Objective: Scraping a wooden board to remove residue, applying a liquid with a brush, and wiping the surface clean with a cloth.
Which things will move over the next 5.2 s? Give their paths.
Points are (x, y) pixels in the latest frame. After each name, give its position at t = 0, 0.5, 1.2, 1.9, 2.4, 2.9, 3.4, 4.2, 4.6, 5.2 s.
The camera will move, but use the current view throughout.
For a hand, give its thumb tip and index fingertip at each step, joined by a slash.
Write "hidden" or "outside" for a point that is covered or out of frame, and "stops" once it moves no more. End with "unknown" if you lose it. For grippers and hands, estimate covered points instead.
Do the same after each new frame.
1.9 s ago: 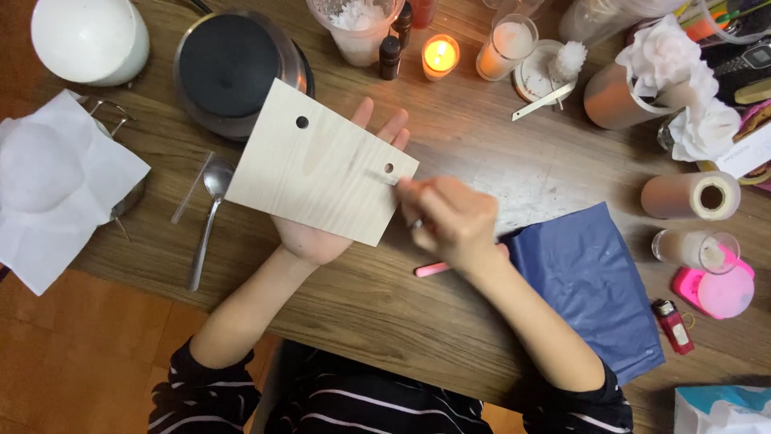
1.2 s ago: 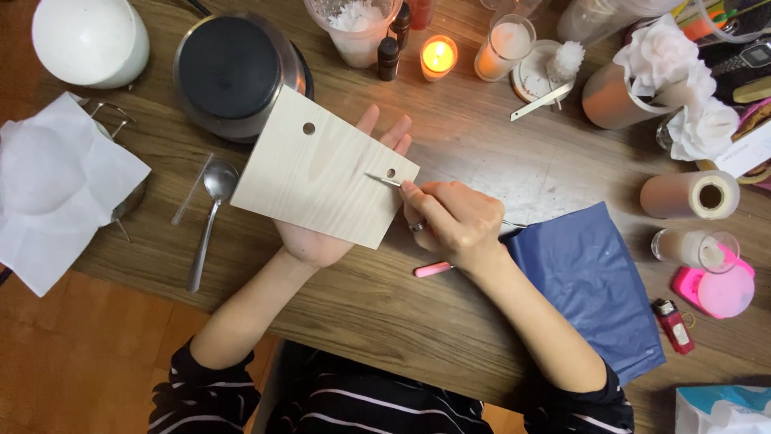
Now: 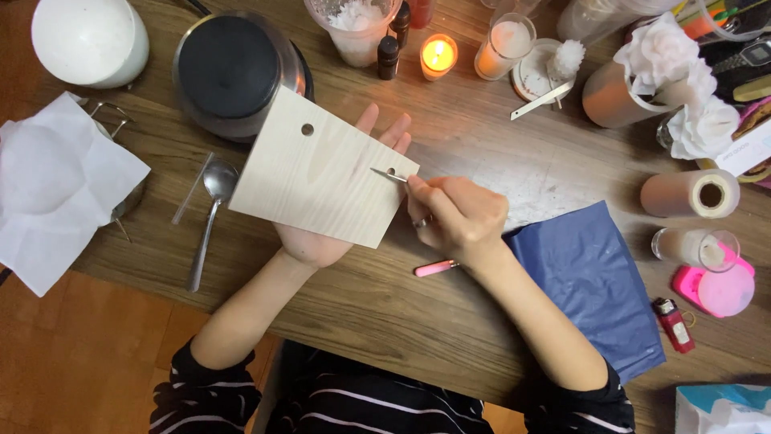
light wooden board with two holes: (319, 170) (322, 172) (329, 178) (335, 182) (393, 161) (430, 152) (414, 174) (396, 184) (411, 190) (427, 196)
thin double-ended metal spatula: (441, 195) (445, 203) (446, 201) (436, 214) (508, 150) (501, 161) (481, 171) (473, 182) (450, 199) (452, 201)
left hand: (293, 161)/(377, 109) (300, 160)/(380, 113) (311, 165)/(390, 121) (306, 163)/(383, 117) (354, 148)/(381, 145) (385, 175)/(411, 161) (381, 194)/(376, 216) (359, 197)/(371, 176) (386, 218)/(399, 171) (390, 224)/(412, 187)
right hand: (426, 182)/(416, 189) (416, 191)/(410, 190) (418, 187)/(419, 197) (399, 202)/(408, 224) (494, 130)/(491, 117) (469, 138)/(475, 135) (451, 145)/(452, 160) (446, 166)/(437, 148) (417, 200)/(412, 184) (421, 197)/(417, 198)

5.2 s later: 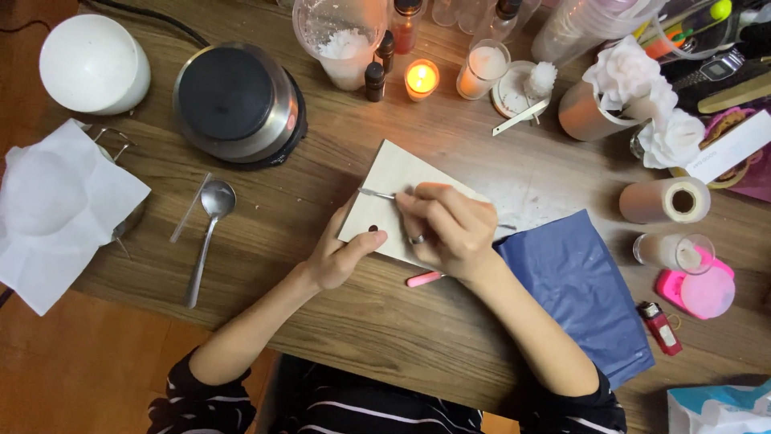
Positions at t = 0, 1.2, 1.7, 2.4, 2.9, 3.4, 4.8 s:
light wooden board with two holes: (413, 205) (409, 195) (412, 196) (406, 183) stops
thin double-ended metal spatula: (436, 209) (424, 232) (430, 227) (449, 201) (451, 195) (444, 201) (444, 203)
left hand: (380, 233)/(399, 197) (375, 233)/(382, 182) (382, 234)/(380, 171) (380, 229)/(389, 194) (381, 219)/(391, 189) (380, 211)/(394, 186) (387, 216)/(381, 184)
right hand: (407, 206)/(404, 207) (385, 239)/(379, 238) (388, 237)/(385, 229) (413, 191)/(410, 192) (414, 187)/(412, 191) (407, 195)/(410, 199) (400, 202)/(405, 203)

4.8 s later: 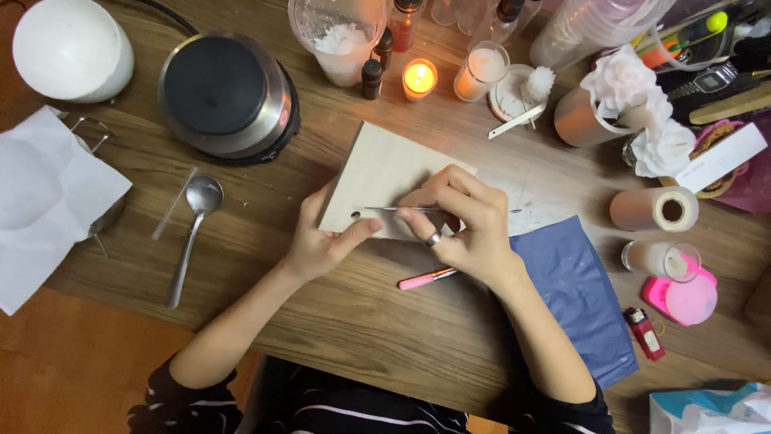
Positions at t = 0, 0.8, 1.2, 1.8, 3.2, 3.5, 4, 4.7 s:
light wooden board with two holes: (395, 188) (374, 160) (393, 179) (395, 167) (367, 142) (371, 150) (380, 173) (372, 172)
thin double-ended metal spatula: (440, 210) (455, 235) (434, 239) hidden (426, 277) (432, 265) (451, 217) (443, 218)
left hand: (381, 220)/(375, 187) (358, 189)/(337, 143) (383, 222)/(360, 167) (335, 188)/(336, 137) (286, 161)/(340, 140) (297, 171)/(343, 150) (333, 197)/(366, 190) (280, 185)/(355, 175)
right hand: (396, 208)/(400, 209) (408, 227)/(406, 222) (411, 248)/(382, 224) (430, 243)/(418, 200) (352, 282)/(311, 256) (359, 280)/(359, 229) (423, 206)/(404, 197) (407, 235)/(387, 227)

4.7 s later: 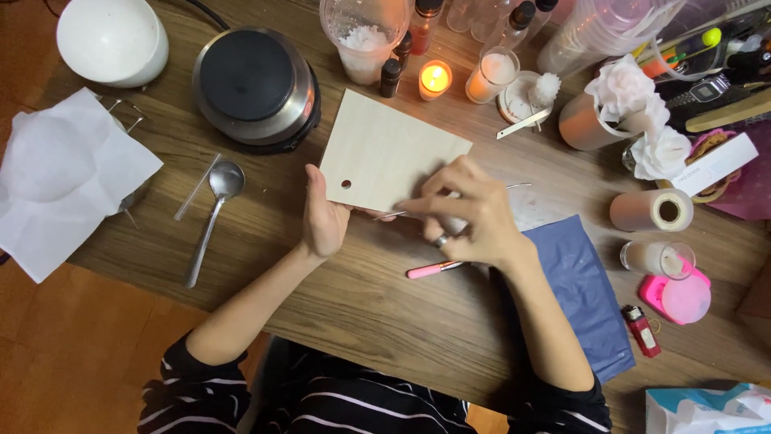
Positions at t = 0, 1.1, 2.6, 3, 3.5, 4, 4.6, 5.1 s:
light wooden board with two holes: (389, 157) (384, 174) (383, 186) (387, 200) (384, 214) (377, 231) (385, 244) (378, 228)
thin double-ended metal spatula: (455, 200) (449, 190) (479, 186) (463, 185) (480, 181) (496, 186) (507, 187) (493, 189)
left hand: (304, 165)/(372, 159) (325, 174)/(365, 163) (334, 188)/(362, 200) (335, 186)/(363, 202) (346, 189)/(359, 208) (344, 197)/(347, 204) (362, 209)/(372, 217) (345, 193)/(354, 210)
right hand: (421, 215)/(402, 208) (426, 179)/(424, 186) (457, 172)/(452, 168) (438, 173)/(433, 185) (447, 175)/(450, 187) (454, 184)/(459, 195) (461, 188)/(468, 200) (450, 191)/(458, 204)

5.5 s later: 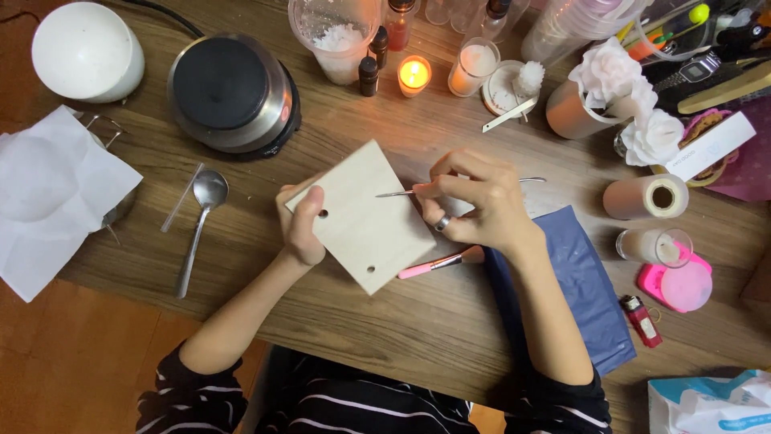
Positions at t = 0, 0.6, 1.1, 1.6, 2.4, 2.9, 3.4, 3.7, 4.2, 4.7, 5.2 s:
light wooden board with two holes: (364, 217) (361, 219) (366, 182) (365, 173) (367, 166) (370, 167) (374, 170) (374, 170) (350, 150) stops
thin double-ended metal spatula: (460, 187) (458, 182) (448, 180) (433, 191) (423, 200) (423, 202) (426, 201) (438, 190) (417, 208) (426, 201) (423, 205)
left hand: (332, 199)/(345, 216) (322, 201)/(341, 215) (315, 184)/(336, 207) (314, 187)/(325, 218) (314, 187)/(325, 221) (319, 186)/(327, 221) (338, 202)/(335, 222) (345, 206)/(336, 223) (310, 175)/(319, 167) (291, 176)/(305, 176) (293, 178)/(306, 182)
right hand: (423, 190)/(429, 203) (421, 184)/(426, 192) (419, 171)/(418, 177) (403, 186)/(406, 189) (394, 202)/(393, 200) (394, 207)/(388, 204) (392, 204)/(395, 203) (404, 185)/(412, 187) (381, 211)/(385, 215) (393, 201)/(393, 200) (390, 208)/(394, 209)

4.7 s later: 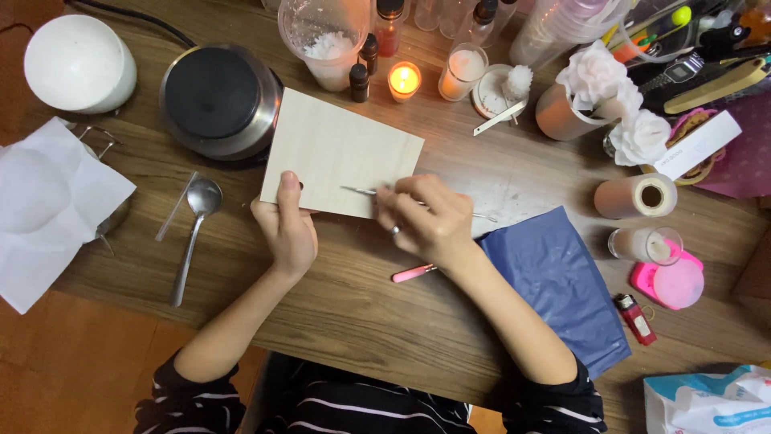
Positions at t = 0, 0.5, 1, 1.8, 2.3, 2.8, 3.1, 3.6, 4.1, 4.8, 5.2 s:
light wooden board with two holes: (340, 154) (343, 156) (349, 155) (357, 173) (348, 167) (343, 165) (344, 165) (346, 168) (347, 169) (345, 164) (356, 171)
thin double-ended metal spatula: (419, 204) (417, 208) (419, 200) (437, 192) (430, 202) (417, 211) (420, 211) (420, 212) (422, 208) (419, 211) (432, 199)
left hand: (286, 182)/(300, 182) (288, 184)/(301, 188) (316, 176)/(320, 159) (327, 200)/(325, 168) (313, 193)/(301, 156) (306, 188)/(292, 153) (307, 189)/(295, 154) (309, 186)/(297, 155) (309, 184)/(299, 149) (306, 183)/(295, 152) (322, 188)/(314, 154)
right hand: (386, 205)/(387, 204) (384, 212)/(387, 213) (386, 199)/(382, 197) (398, 180)/(405, 192) (390, 201)/(395, 205) (380, 213)/(386, 220) (382, 211)/(389, 221) (384, 214)/(394, 224) (377, 208)/(383, 213) (378, 205)/(386, 218) (386, 200)/(400, 208)

